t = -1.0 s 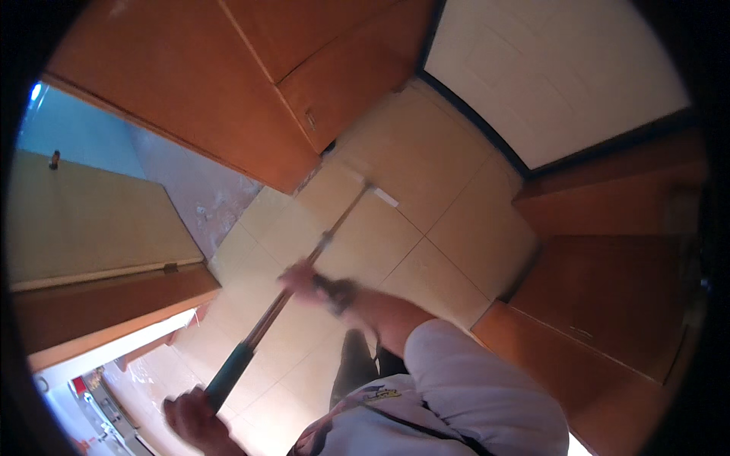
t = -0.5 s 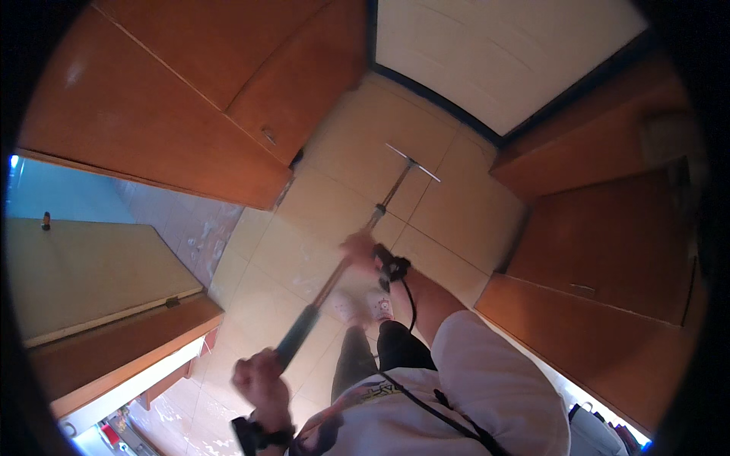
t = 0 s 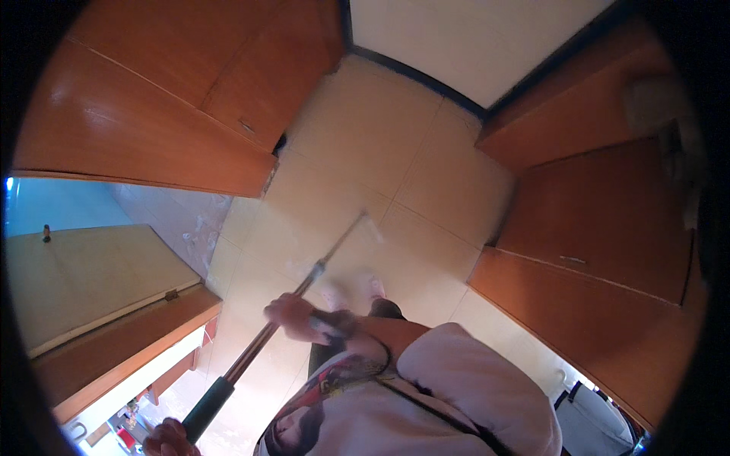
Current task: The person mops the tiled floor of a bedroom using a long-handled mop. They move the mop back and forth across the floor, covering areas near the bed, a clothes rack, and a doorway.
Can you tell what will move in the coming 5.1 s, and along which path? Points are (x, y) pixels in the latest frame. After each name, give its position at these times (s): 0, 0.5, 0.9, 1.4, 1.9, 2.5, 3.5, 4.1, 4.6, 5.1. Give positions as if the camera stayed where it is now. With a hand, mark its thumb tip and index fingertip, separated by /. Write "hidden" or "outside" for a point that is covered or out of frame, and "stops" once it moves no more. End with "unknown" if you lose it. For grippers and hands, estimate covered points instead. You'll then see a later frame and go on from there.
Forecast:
long-handled mop with teal grip: (281, 316) (343, 301) (192, 305) (162, 332) (271, 342) (219, 354) (103, 279) (190, 318) (213, 305) (180, 355)
left hand: (163, 437)/(170, 437) (262, 353)/(254, 360) (115, 348)/(118, 356) (97, 379)/(99, 381) (197, 372)/(194, 377) (126, 370)/(130, 372) (48, 314)/(51, 325) (130, 384)/(135, 394) (164, 378)/(166, 389) (154, 437)/(160, 447)
right hand: (285, 320)/(278, 317) (370, 293)/(367, 295) (222, 306)/(220, 305) (183, 332)/(180, 331) (306, 331)/(303, 331) (238, 344)/(240, 343) (124, 268)/(122, 268) (211, 316)/(207, 316) (238, 299)/(241, 295) (199, 348)/(199, 350)

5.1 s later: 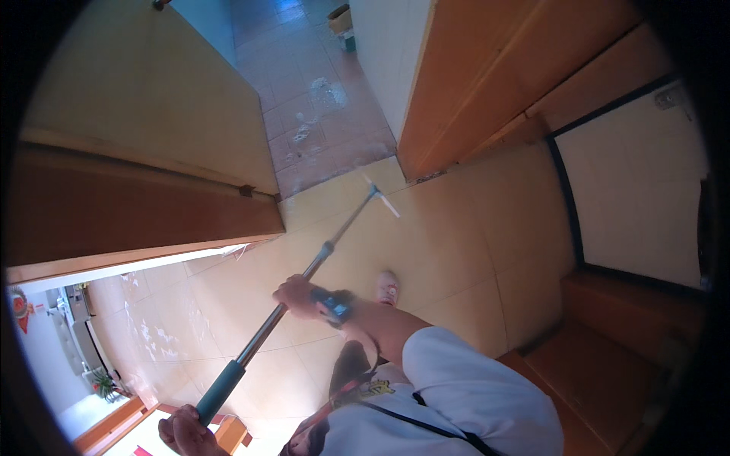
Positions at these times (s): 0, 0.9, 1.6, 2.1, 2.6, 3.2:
long-handled mop with teal grip: (282, 309) (240, 309) (310, 349) (321, 377) (315, 421) (262, 404)
left hand: (174, 410)/(180, 429) (132, 405)/(139, 417) outside outside outside outside
right hand: (289, 302)/(288, 303) (256, 301)/(251, 302) (318, 347)/(318, 342) (326, 369)/(327, 366) (329, 407)/(329, 405) (274, 377)/(276, 375)

